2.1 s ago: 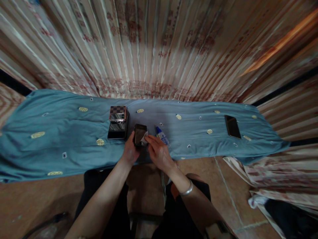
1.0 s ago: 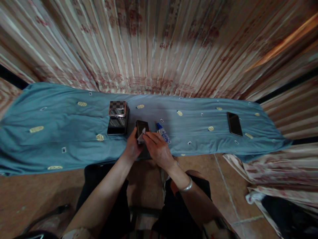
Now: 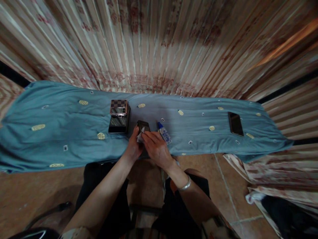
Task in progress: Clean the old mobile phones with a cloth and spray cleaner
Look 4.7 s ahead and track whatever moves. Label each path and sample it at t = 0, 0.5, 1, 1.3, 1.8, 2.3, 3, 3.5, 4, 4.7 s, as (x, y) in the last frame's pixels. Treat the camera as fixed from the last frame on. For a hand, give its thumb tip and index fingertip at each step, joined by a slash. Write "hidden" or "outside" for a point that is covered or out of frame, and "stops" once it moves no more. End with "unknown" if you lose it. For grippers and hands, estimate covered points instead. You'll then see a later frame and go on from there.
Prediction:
black flip phone: (143, 128) (145, 128) (148, 134) (155, 135) (163, 141) (160, 139) (152, 136) (147, 137) (138, 137) (143, 137)
small white cleaning cloth: (141, 135) (142, 134) (156, 125) (171, 120) (179, 116) (166, 118) (153, 120) (148, 120) (135, 129) (143, 123)
left hand: (138, 125)/(142, 126) (141, 128)/(142, 127) (146, 128)/(149, 126) (152, 132)/(155, 133) (160, 141)/(164, 140) (157, 140)/(159, 135) (149, 138)/(152, 133) (143, 138)/(149, 133) (134, 136)/(136, 140) (142, 137)/(144, 132)
right hand: (144, 141)/(139, 135) (144, 140)/(140, 133) (159, 131)/(154, 123) (173, 123)/(168, 117) (180, 118)/(176, 116) (170, 122)/(166, 114) (159, 127)/(152, 118) (155, 128)/(147, 119) (143, 140)/(132, 129) (149, 134)/(140, 125)

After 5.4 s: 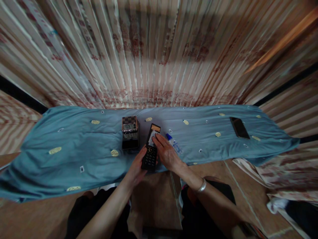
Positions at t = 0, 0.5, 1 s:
right hand: (159, 150)/(150, 138) (162, 144)/(157, 133) (159, 153)/(150, 142)

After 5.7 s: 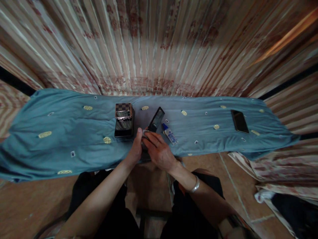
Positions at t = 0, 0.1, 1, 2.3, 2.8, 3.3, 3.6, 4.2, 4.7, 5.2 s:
black flip phone: hidden hidden (150, 127) (142, 125) (145, 128) (144, 126) (144, 127) (150, 127) (150, 127) (153, 126)
small white cleaning cloth: (144, 134) (141, 136) (148, 133) (144, 143) (145, 143) (142, 140) (143, 140) (146, 136) (149, 132) (149, 129)
right hand: (150, 146)/(140, 139) (147, 149)/(137, 142) (148, 145)/(144, 132) (153, 151)/(142, 142) (149, 149)/(143, 146) (147, 146)/(140, 142) (147, 147)/(140, 143) (149, 142)/(141, 134) (153, 135)/(147, 127) (153, 136)/(147, 127)

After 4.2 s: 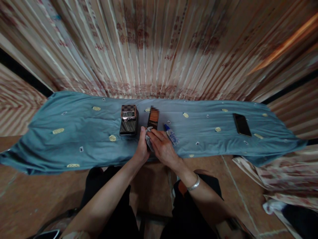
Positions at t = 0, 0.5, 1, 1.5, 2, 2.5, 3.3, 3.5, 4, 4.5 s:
small white cleaning cloth: (149, 135) (152, 130) (151, 128) (153, 129) (149, 129) (148, 132) (150, 132) (153, 130) stops
left hand: (143, 124)/(151, 131) (145, 123)/(155, 126) (148, 127)/(156, 126) (145, 123)/(154, 124) (143, 126)/(152, 128) (143, 124)/(151, 127) (145, 125)/(153, 126) (143, 124)/(150, 125) (146, 126)/(150, 125) (145, 127)/(151, 124)
right hand: (151, 140)/(144, 132) (155, 134)/(149, 126) (155, 135)/(150, 127) (157, 135)/(151, 127) (153, 138)/(145, 129) (153, 139)/(145, 132) (156, 139)/(147, 129) (157, 139)/(149, 129) (158, 135)/(152, 128) (158, 136)/(152, 129)

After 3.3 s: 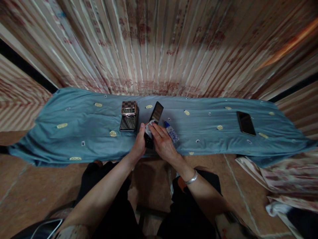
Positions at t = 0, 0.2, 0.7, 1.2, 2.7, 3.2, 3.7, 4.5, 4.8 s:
small white cleaning cloth: (150, 128) (152, 127) (152, 127) (153, 127) (146, 136) (146, 134) (147, 134) (147, 129) (153, 123)
left hand: (144, 121)/(153, 123) (142, 120)/(149, 121) (145, 122)/(149, 122) (145, 123)/(150, 120) (136, 116)/(152, 122) (139, 120)/(150, 124) (143, 120)/(149, 123) (144, 119)/(151, 124) (148, 122)/(156, 122)
right hand: (156, 136)/(147, 125) (156, 136)/(149, 125) (157, 132)/(151, 124) (157, 132)/(152, 125) (150, 142)/(142, 138) (148, 142)/(141, 138) (149, 140)/(142, 134) (150, 135)/(142, 131) (155, 129)/(150, 122)

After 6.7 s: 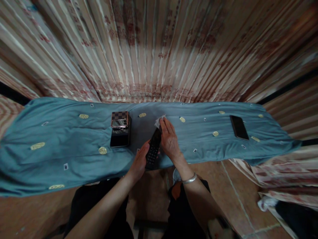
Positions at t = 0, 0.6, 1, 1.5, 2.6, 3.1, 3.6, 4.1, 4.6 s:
black flip phone: (155, 143) (150, 139) (152, 141) (155, 143) (151, 140) (142, 136) (136, 135) (139, 135) (134, 132)
small white cleaning cloth: (160, 121) (156, 125) (147, 131) (161, 121) (160, 124) (149, 131) (142, 136) (145, 137) (137, 150)
right hand: (164, 133)/(159, 119) (159, 137)/(153, 124) (151, 143)/(143, 133) (164, 131)/(159, 118) (160, 130)/(160, 120) (151, 138)/(148, 126) (146, 146)/(141, 132) (148, 146)/(144, 133) (144, 158)/(135, 145)

